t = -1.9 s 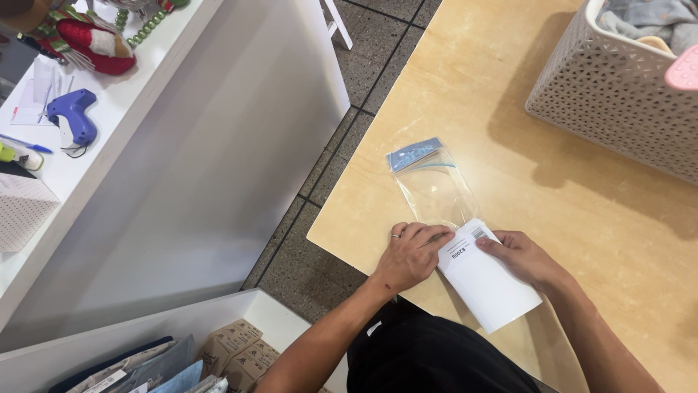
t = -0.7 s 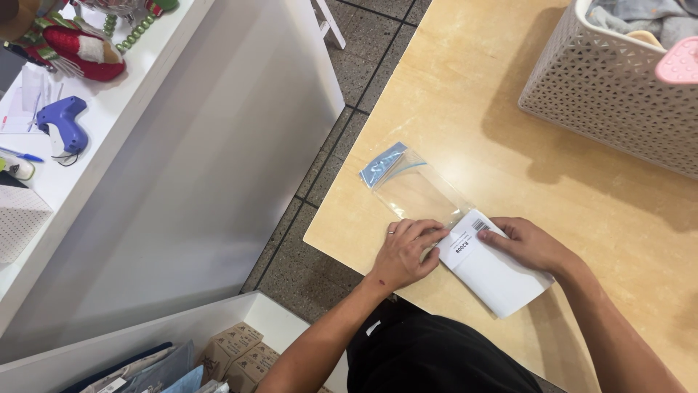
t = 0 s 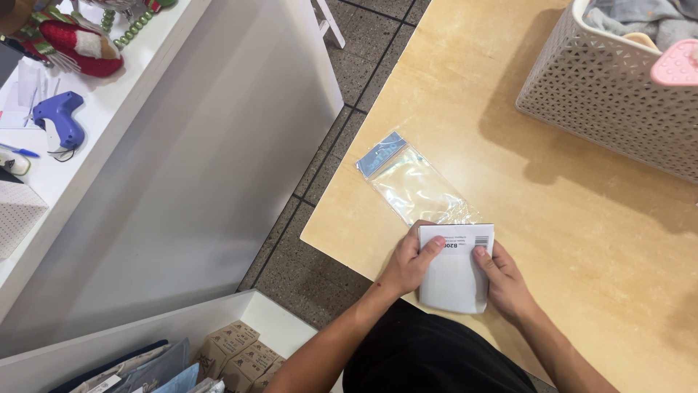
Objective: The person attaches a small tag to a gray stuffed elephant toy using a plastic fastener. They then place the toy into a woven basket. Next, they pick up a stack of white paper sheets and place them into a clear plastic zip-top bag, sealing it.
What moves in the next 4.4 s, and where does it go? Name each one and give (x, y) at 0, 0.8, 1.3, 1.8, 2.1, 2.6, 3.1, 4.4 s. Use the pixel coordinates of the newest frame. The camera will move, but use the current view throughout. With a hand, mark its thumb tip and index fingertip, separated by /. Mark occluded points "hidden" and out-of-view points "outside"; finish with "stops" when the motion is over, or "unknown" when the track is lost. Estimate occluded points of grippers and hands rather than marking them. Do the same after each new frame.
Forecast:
stack of white paper sheets: (455, 267) (454, 281) (456, 278) (455, 281) (453, 277) (454, 282) (455, 284) (512, 265)
left hand: (440, 240)/(439, 234) (442, 252)/(435, 243) (442, 260)/(447, 256) (440, 260)/(445, 258) (439, 253)/(448, 258) (444, 260)/(447, 276) (445, 263)/(444, 277) (443, 239)/(431, 224)
right hand: (477, 251)/(463, 240) (477, 255)/(476, 232) (476, 252)/(473, 244) (472, 260)/(467, 248) (476, 254)/(468, 242) (479, 256)/(469, 248) (478, 256)/(464, 252) (531, 237)/(521, 254)

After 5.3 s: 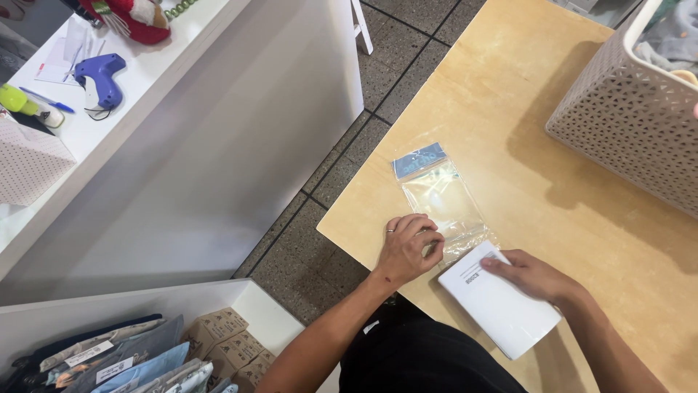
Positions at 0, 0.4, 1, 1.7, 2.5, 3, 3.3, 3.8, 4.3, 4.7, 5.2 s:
stack of white paper sheets: (499, 299) (494, 285) (498, 277) (498, 272) (489, 264) (490, 264) (493, 270) (506, 292) (480, 294) (498, 309) (495, 288)
clear plastic bag with blue header: (440, 200) (442, 199) (442, 195) (440, 192) (437, 189) (371, 184) (365, 177) (426, 181) (435, 195) (437, 195) (449, 193)
left hand: (439, 244)/(439, 243) (444, 244)/(443, 242) (445, 243)/(447, 240) (440, 247)/(439, 243) (438, 241)/(439, 234) (439, 243)/(426, 235) (404, 195)/(393, 174) (431, 229)/(434, 224) (441, 237)/(446, 234) (440, 245)/(451, 242) (440, 246)/(458, 239)
right hand: (481, 262)/(475, 280) (469, 252)/(466, 272) (477, 242)/(476, 262) (480, 240)/(481, 258) (478, 229)/(478, 249) (481, 229)/(481, 250) (483, 234)/(486, 255) (496, 256)/(487, 276) (457, 260)/(458, 277) (468, 268)/(470, 289) (471, 254)/(473, 273)

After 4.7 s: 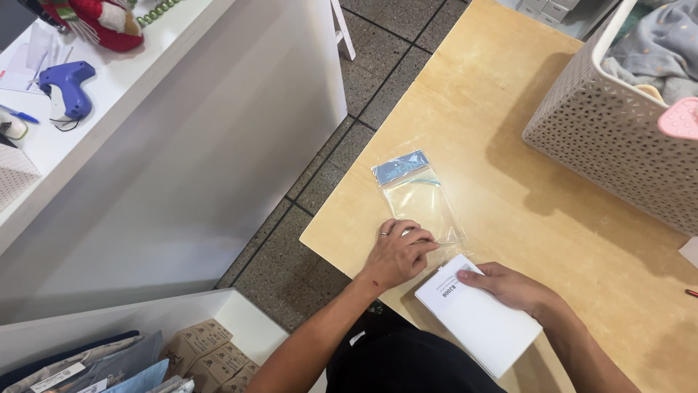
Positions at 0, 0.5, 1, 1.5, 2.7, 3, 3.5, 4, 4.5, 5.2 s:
stack of white paper sheets: (479, 314) (476, 294) (473, 274) (477, 270) (530, 333) (544, 335) (555, 331) (562, 325) (560, 337) (541, 350)
clear plastic bag with blue header: (418, 202) (430, 200) (416, 195) (418, 196) (510, 233) (529, 237) (528, 231) (529, 232) (532, 235) (541, 249)
left hand: (422, 251)/(433, 248) (422, 252)/(440, 245) (424, 250)/(438, 244) (426, 248)/(435, 244) (483, 286)/(505, 286) (500, 290)/(522, 288) (501, 290)/(521, 285) (512, 283)/(516, 279) (512, 285)/(518, 282) (519, 298)/(523, 298)
right hand: (449, 275)/(452, 296) (452, 260)/(455, 278) (456, 239)/(459, 260) (462, 238)/(465, 257) (537, 292)/(529, 311) (558, 298)/(544, 316) (556, 296)/(549, 317) (562, 286)/(558, 314) (562, 296)/(557, 321) (560, 315)/(538, 323)

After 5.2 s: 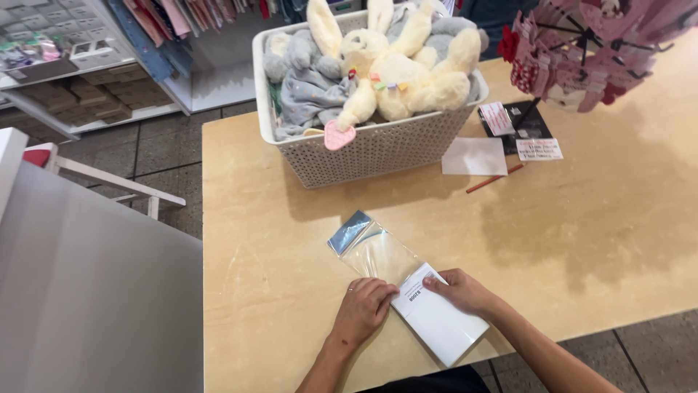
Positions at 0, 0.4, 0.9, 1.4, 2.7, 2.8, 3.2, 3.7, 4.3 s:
stack of white paper sheets: (438, 314) (450, 302) (454, 291) (445, 283) (427, 320) (425, 328) (426, 331) (425, 330) (414, 311)
clear plastic bag with blue header: (374, 251) (378, 250) (382, 240) (373, 242) (379, 257) (379, 261) (388, 268) (416, 314) (417, 315)
left hand: (394, 296)/(396, 292) (395, 297)/(401, 294) (405, 298)/(405, 286) (406, 297)/(404, 284) (378, 290)/(372, 289) (385, 292)/(387, 290) (397, 309)/(400, 304) (423, 353)/(421, 338) (418, 341)/(417, 338)
right hand: (424, 280)/(423, 297) (430, 273)/(433, 290) (429, 270)/(447, 285) (421, 262)/(439, 276) (427, 282)/(422, 289) (426, 289)/(421, 296) (435, 296)/(443, 319) (451, 333)/(465, 347) (450, 316)/(463, 335)

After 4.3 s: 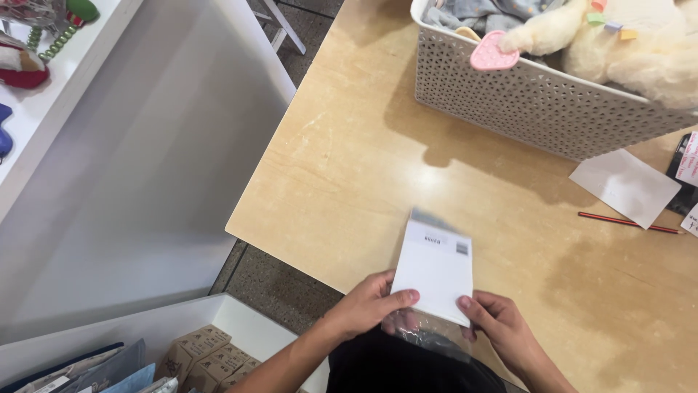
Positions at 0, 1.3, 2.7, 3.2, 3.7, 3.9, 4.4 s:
stack of white paper sheets: (433, 272) (416, 231) (386, 227) stops
clear plastic bag with blue header: (433, 276) (415, 243) (388, 223) stops
single white sheet: (625, 187) (625, 187) (625, 187) (616, 185) (544, 230) (540, 230) (529, 223)
red and black pencil: (628, 223) (628, 223) (628, 223) (615, 234) (567, 281) (564, 279) (562, 270)
left hand: (417, 296)/(418, 293) (375, 263)/(375, 274) (344, 277)/(353, 262) (345, 274)/(355, 253) (348, 269)/(356, 245) (350, 261)/(357, 237) (429, 278)/(428, 254)
right hand: (461, 299)/(459, 322) (455, 270)/(440, 292) (408, 283)/(411, 273) (585, 224)/(595, 211) (543, 273)/(547, 261) (551, 256)/(584, 232) (540, 244)/(555, 227)

